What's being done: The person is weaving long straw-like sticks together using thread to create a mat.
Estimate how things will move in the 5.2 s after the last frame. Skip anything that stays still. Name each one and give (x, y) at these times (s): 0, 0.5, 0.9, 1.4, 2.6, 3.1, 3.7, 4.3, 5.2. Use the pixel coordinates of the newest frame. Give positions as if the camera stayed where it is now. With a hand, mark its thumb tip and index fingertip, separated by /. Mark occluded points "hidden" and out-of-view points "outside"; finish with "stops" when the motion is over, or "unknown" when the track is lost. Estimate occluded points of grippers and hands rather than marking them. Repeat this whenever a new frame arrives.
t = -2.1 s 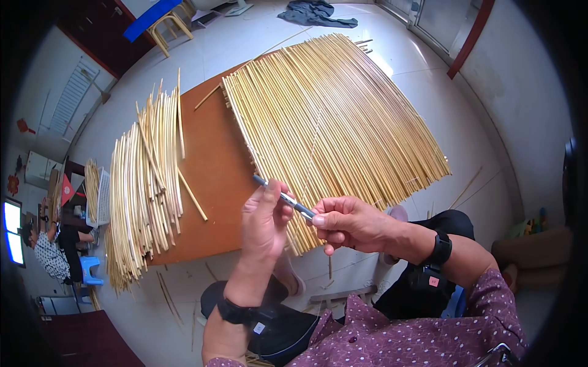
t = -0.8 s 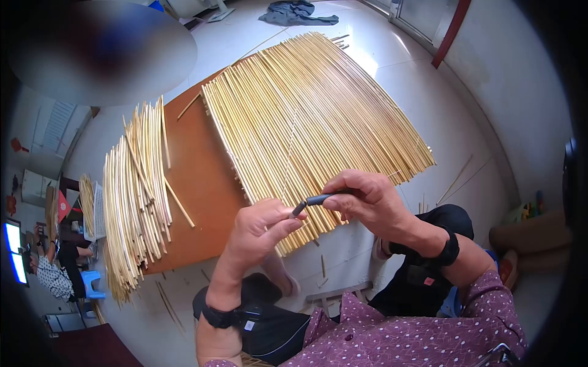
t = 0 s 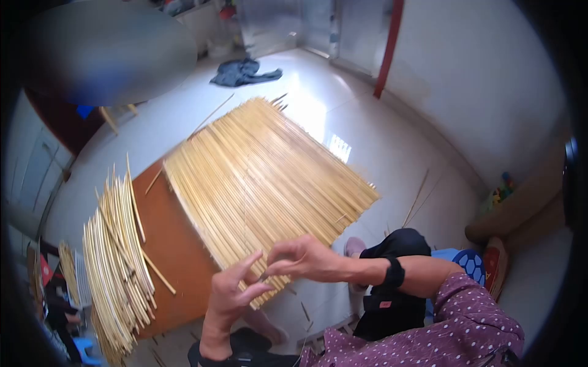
black and silver pen: (264, 275) (284, 252) (307, 219) (305, 219) (271, 160) (271, 160) (271, 161) (268, 159) (266, 161)
thin pale thread: (243, 220) (243, 220) (243, 220) (244, 215) (243, 240) (245, 250) (245, 247) stops
left hand: (270, 289)/(257, 253) (279, 272)/(256, 236) (249, 264)/(238, 265) (247, 265)/(246, 269) (245, 308)/(249, 312) (253, 311)/(256, 315) stops
right hand: (270, 271)/(270, 267) (268, 266)/(271, 266) (317, 196)/(312, 209) (314, 200)/(309, 210) (264, 161)/(266, 159) (265, 161)/(266, 159) (265, 162)/(266, 159) (257, 163)/(260, 163) (255, 165)/(257, 165)

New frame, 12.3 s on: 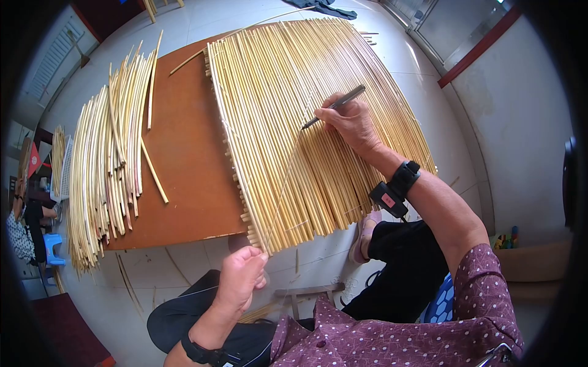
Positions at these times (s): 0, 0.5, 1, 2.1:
black and silver pen: (334, 106) (333, 108) (332, 113) (312, 220)
right hand: (319, 111)/(322, 114) (318, 112)/(321, 114) (319, 117)/(322, 119) (295, 232)/(299, 226)

